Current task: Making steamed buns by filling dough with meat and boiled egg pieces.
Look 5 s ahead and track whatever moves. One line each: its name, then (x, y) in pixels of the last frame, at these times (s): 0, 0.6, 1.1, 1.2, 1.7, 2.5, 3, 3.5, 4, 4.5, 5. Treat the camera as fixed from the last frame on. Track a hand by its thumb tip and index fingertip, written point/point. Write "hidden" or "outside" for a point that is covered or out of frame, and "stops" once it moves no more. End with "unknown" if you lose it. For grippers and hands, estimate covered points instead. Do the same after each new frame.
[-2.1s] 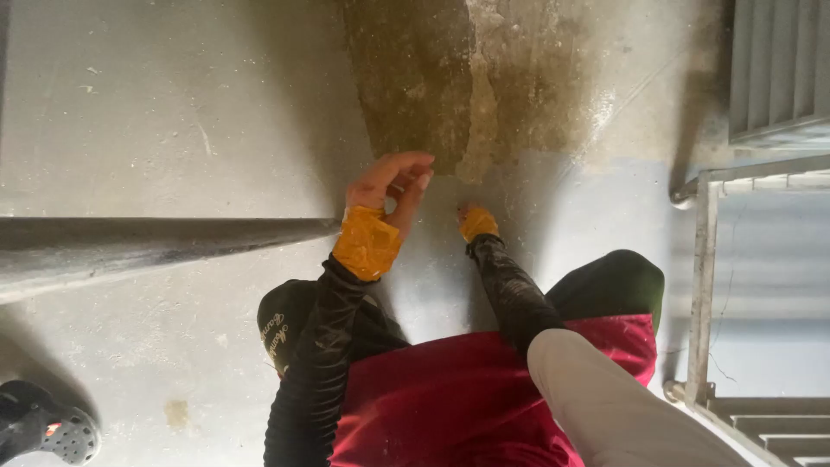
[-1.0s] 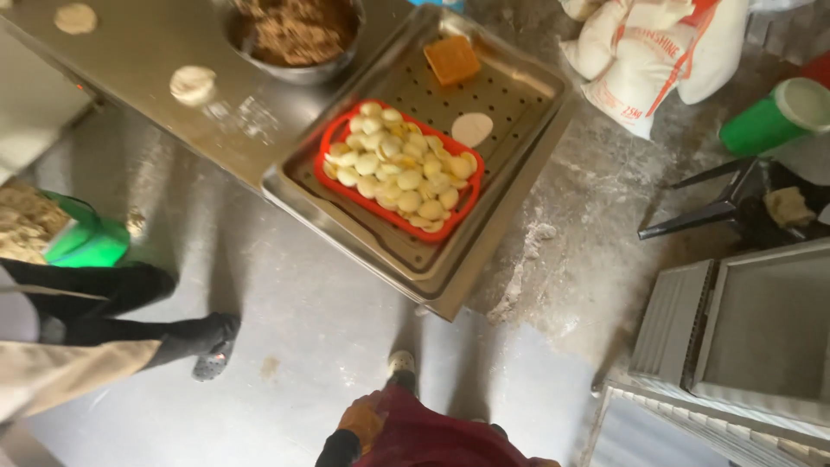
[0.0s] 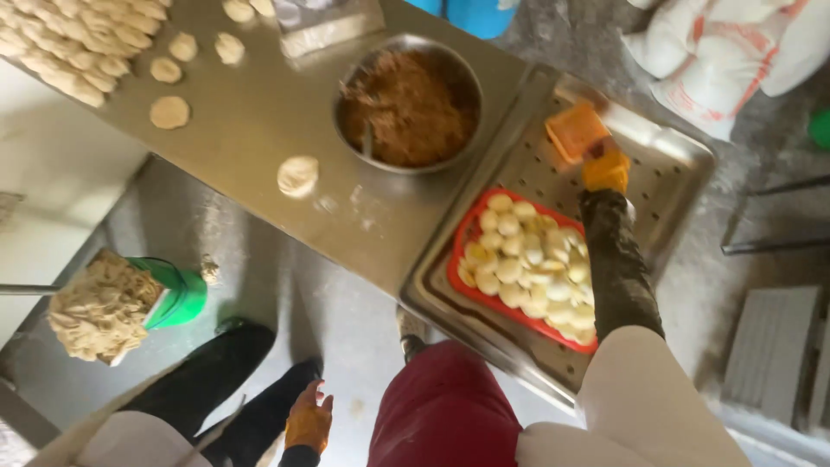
flattened dough round: (298, 176) (298, 176) (350, 195) (354, 193) (365, 211) (387, 220) stops
steel bowl of meat filling: (409, 104) (409, 104) (409, 104) (409, 104) (409, 104) (409, 104) (496, 133) (466, 136) (438, 126) stops
red basket of boiled egg pieces: (529, 269) (529, 269) (529, 269) (529, 269) (529, 269) (529, 269) (529, 269) (529, 269) (529, 269) (575, 307) (569, 313)
left hand: (330, 398)/(321, 381) (307, 228)/(303, 221) (355, 206)/(346, 196) (356, 204)/(351, 188) (360, 216)/(371, 218) (381, 151)/(386, 152) (424, 148)/(419, 148) (387, 126)/(382, 126) (463, 176)/(471, 172) (567, 245)/(568, 237) (546, 249)/(553, 244)
right hand: (590, 148)/(594, 144) (489, 218)/(491, 211) (351, 262)/(358, 258) (369, 265)/(377, 259) (379, 229)/(389, 220) (408, 268)/(419, 264) (406, 260)/(419, 259) (413, 263)/(425, 260) (604, 372)/(611, 379) (591, 373)/(604, 369) (594, 374)/(603, 384)

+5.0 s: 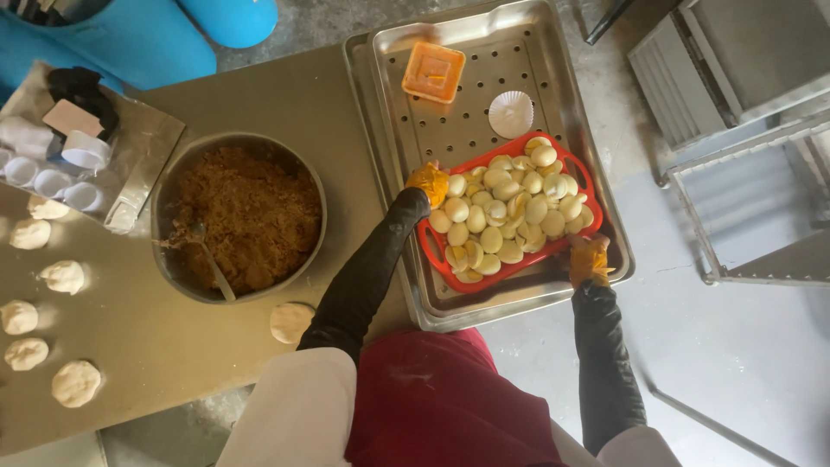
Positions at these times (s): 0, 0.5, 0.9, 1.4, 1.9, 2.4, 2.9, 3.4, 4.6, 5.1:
red basket of boiled egg pieces: (510, 211) (506, 210) (362, 239) (129, 422) (203, 356) (217, 332) (151, 364) stops
small orange square container: (433, 73) (433, 73) (433, 73) (433, 73) (433, 73) (433, 73) (433, 73) (440, 124) (322, 163) (268, 176)
white paper cup liner: (511, 114) (511, 114) (511, 114) (511, 114) (511, 114) (511, 114) (511, 114) (509, 181) (362, 326) (296, 338)
left hand: (447, 182)/(449, 170) (426, 185)/(420, 173) (263, 254)/(258, 253) outside (171, 402)/(173, 405) (175, 392)/(175, 391) (221, 258)/(223, 246) (432, 110)/(431, 105) (306, 150)/(295, 142) (251, 149)/(247, 155)
right hand: (570, 238)/(587, 234) (584, 232)/(585, 227) (478, 221)/(468, 213) (225, 330)/(229, 309) (204, 360)/(199, 346) (261, 374)/(253, 359) (513, 187)/(523, 180) (523, 182)/(529, 181) (378, 325)/(370, 308) (350, 360)/(340, 341)

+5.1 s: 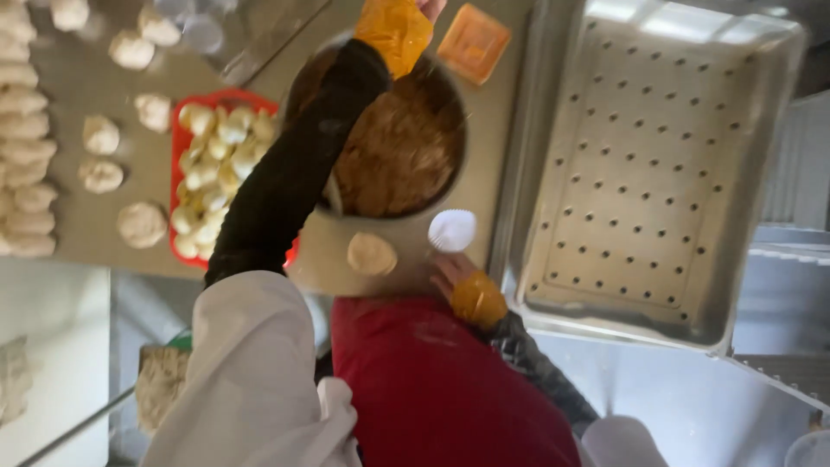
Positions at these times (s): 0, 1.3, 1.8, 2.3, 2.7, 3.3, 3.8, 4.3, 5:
flattened dough round: (372, 254) (387, 253) (389, 261) (369, 282) (355, 304) (374, 268) (354, 281) (305, 277) (320, 234)
metal spoon: (350, 173) (350, 173) (350, 173) (350, 173) (350, 173) (350, 173) (350, 173) (350, 173) (384, 187)
left hand: outside/(427, 6) (379, 262)/(399, 261) (395, 290)/(405, 274) (369, 271)/(388, 269) (326, 339)/(389, 283) (365, 277)/(376, 269) (352, 299)/(362, 285) (304, 285)/(318, 268) (312, 249)/(325, 234)
right hand: (435, 278)/(432, 256) (440, 201)/(429, 208) (407, 199)/(415, 206) (368, 271)/(374, 255) (356, 300)/(340, 271) (398, 246)/(392, 232) (380, 286)/(367, 252) (363, 220)/(372, 209) (373, 158)/(381, 138)

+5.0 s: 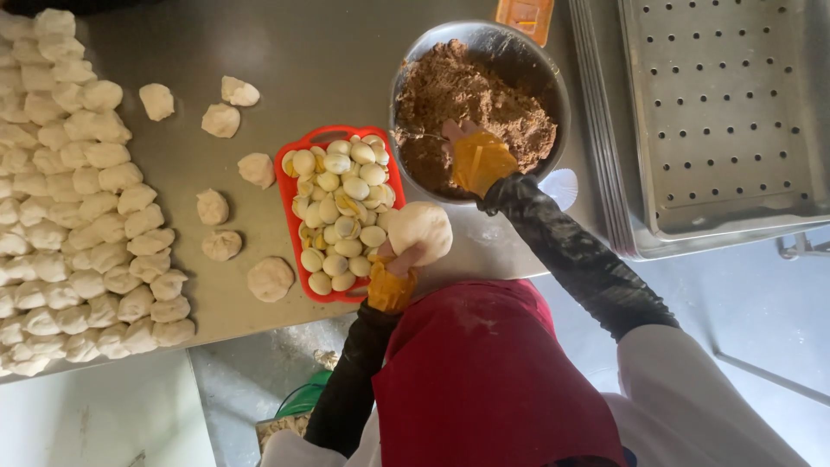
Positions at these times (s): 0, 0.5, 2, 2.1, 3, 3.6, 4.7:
flattened dough round: (420, 233) (421, 233) (423, 226) (425, 224) (435, 183) (436, 190) (427, 196)
metal spoon: (481, 171) (505, 173) hidden hidden (473, 186) (471, 198) (472, 217)
left hand: (416, 249)/(421, 233) (416, 243)/(422, 224) (420, 231)/(426, 219) (420, 233)/(426, 221) (423, 184)/(432, 173) (443, 195)/(437, 189) (435, 200)/(428, 184)
right hand: (450, 152)/(452, 132) (514, 231)/(492, 183) (526, 188)/(504, 173) (516, 210)/(494, 195) (518, 223)/(495, 193) (509, 234)/(494, 210) (507, 239)/(490, 227)

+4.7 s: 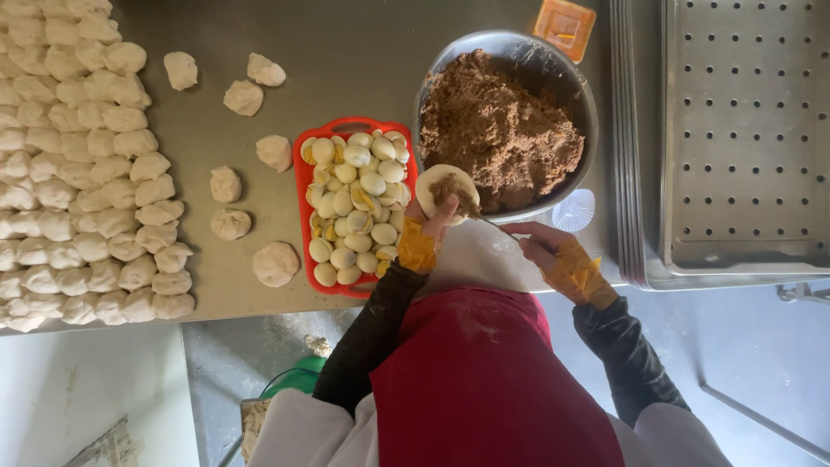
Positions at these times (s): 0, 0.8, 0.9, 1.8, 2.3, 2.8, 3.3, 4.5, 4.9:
flattened dough round: (446, 195) (445, 185) (447, 188) (410, 235) (377, 294) (317, 291) (314, 253) (371, 235) (390, 228)
metal spoon: (490, 222) (504, 200) (511, 198) (478, 190) stops
boiled egg piece: hidden hidden hidden hidden hidden hidden (373, 197) (363, 214) (380, 211)
left hand: (454, 200)/(448, 183) (439, 188)/(443, 174) (439, 187)/(445, 177) (406, 234)/(409, 224) (369, 292)/(371, 275) (313, 291)/(318, 275) (302, 247)/(316, 238) (355, 217)/(382, 221) (374, 211)/(397, 207)
right hand: (523, 248)/(506, 233) (546, 227)/(523, 200) (546, 225)/(525, 199) (514, 211)/(495, 192) (432, 259)/(426, 244) (346, 206)/(337, 182) (361, 202)/(363, 184) (368, 222)/(368, 203) (388, 218)/(378, 204)

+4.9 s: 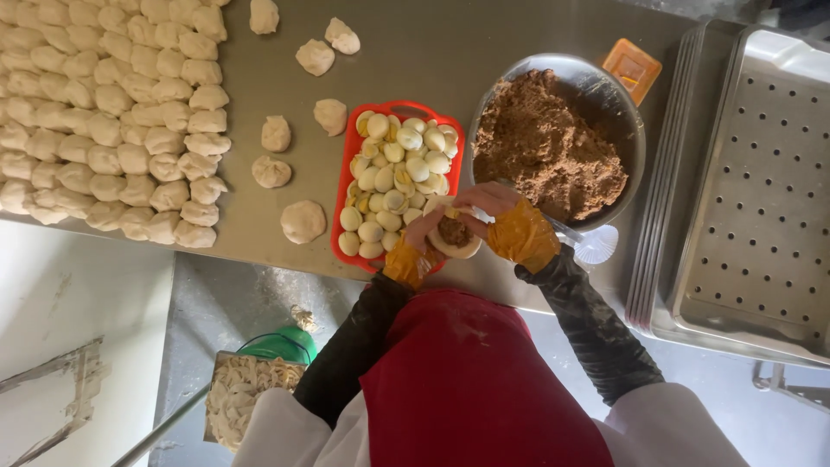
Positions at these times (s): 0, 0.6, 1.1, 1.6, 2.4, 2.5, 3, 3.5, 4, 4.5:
flattened dough round: (453, 228) (458, 229) (461, 218) (465, 220) (464, 223) (463, 224) (463, 222) (466, 221) (465, 223) (468, 205)
boiled egg piece: (456, 211) (477, 211) (471, 216) (465, 220) (464, 216) (462, 217) (462, 217) (466, 213) (469, 208) (472, 204)
left hand: (437, 207)/(456, 209) (450, 214)/(460, 211) (458, 227)/(460, 207) (455, 212)/(466, 204) (468, 218)/(475, 214) (468, 219)/(474, 214) (470, 221)/(475, 208) (471, 225)/(477, 207) (475, 225)/(483, 209) (466, 206)/(466, 188)
right hand: (462, 220)/(458, 204) (478, 220)/(471, 211) (471, 240)/(465, 225) (474, 229)/(468, 206) (488, 237)/(494, 222) (490, 236)/(494, 223) (492, 228)/(488, 213) (490, 223)/(485, 207) (477, 227)/(473, 217) (491, 215)/(494, 205)

